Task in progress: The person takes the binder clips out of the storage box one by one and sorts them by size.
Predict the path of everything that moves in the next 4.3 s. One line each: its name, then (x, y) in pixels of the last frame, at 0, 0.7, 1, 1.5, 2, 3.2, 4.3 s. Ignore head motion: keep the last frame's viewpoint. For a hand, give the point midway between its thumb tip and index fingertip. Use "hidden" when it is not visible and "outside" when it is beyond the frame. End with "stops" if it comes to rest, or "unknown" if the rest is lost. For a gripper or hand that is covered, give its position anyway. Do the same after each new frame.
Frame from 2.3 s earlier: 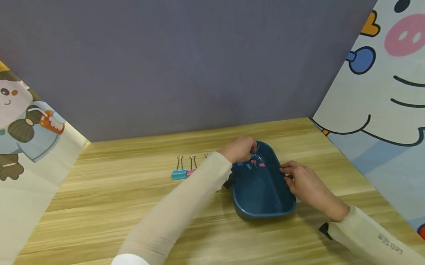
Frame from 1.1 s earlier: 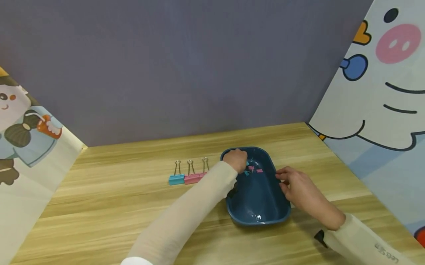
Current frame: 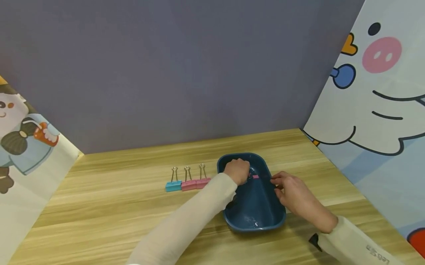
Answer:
small dark blue binder clip: hidden (238, 161) (217, 167) (193, 194) (190, 207) (200, 205) (202, 203)
left hand: (247, 176) (241, 163) (222, 169) (197, 195) (193, 210) (204, 207) (231, 172)

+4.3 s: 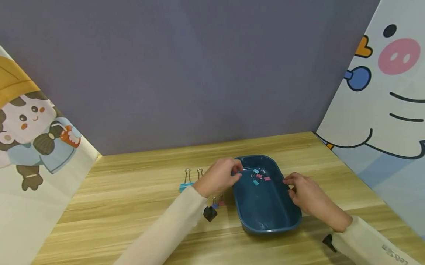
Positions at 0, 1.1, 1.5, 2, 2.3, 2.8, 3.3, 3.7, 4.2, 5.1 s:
small teal binder clip: (256, 183) (256, 183) (256, 183) hidden hidden hidden (261, 161) (246, 166) (212, 182) (201, 204)
left hand: (244, 176) (262, 173) (258, 176) (259, 182) (262, 183) (264, 180) (266, 165) (251, 169) (218, 185) (205, 209)

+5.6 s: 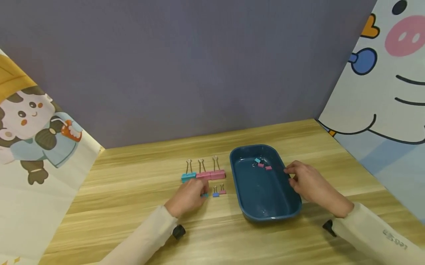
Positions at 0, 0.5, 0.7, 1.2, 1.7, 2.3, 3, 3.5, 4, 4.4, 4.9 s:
left hand: (208, 198) (210, 195) (210, 186) (232, 161) (255, 150) (264, 154) (262, 162) (264, 163) (263, 165) (263, 158) (260, 155)

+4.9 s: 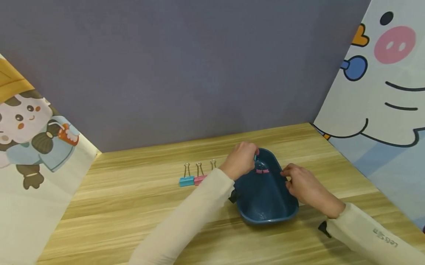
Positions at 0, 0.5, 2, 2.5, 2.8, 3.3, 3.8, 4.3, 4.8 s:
small light blue binder clip: (256, 158) (231, 165) (194, 199) (196, 199) hidden hidden hidden hidden (195, 200)
left hand: (257, 158) (232, 168) (199, 202) (200, 203) (203, 197) (228, 181) (253, 167) (264, 157) (266, 158)

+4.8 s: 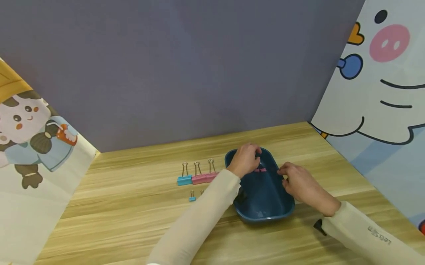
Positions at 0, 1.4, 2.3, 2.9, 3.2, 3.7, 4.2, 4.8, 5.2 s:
small pink binder clip: (256, 170) hidden (245, 156) (207, 168) (194, 180) (181, 197) (184, 199) stops
left hand: (263, 156) (259, 171) (248, 156) (215, 168) (201, 184) (184, 200) (187, 202) (197, 187) (212, 175)

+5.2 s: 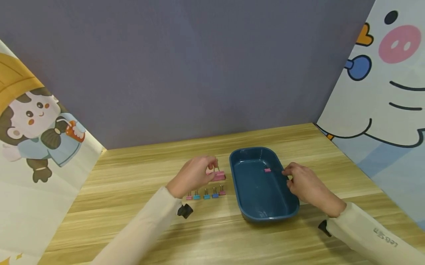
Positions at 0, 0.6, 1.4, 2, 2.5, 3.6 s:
small pink binder clip: (268, 170) (268, 170) (268, 170) (268, 170) hidden (237, 154)
left hand: (218, 173) (244, 158) (267, 153) (271, 168) (269, 169) (241, 155)

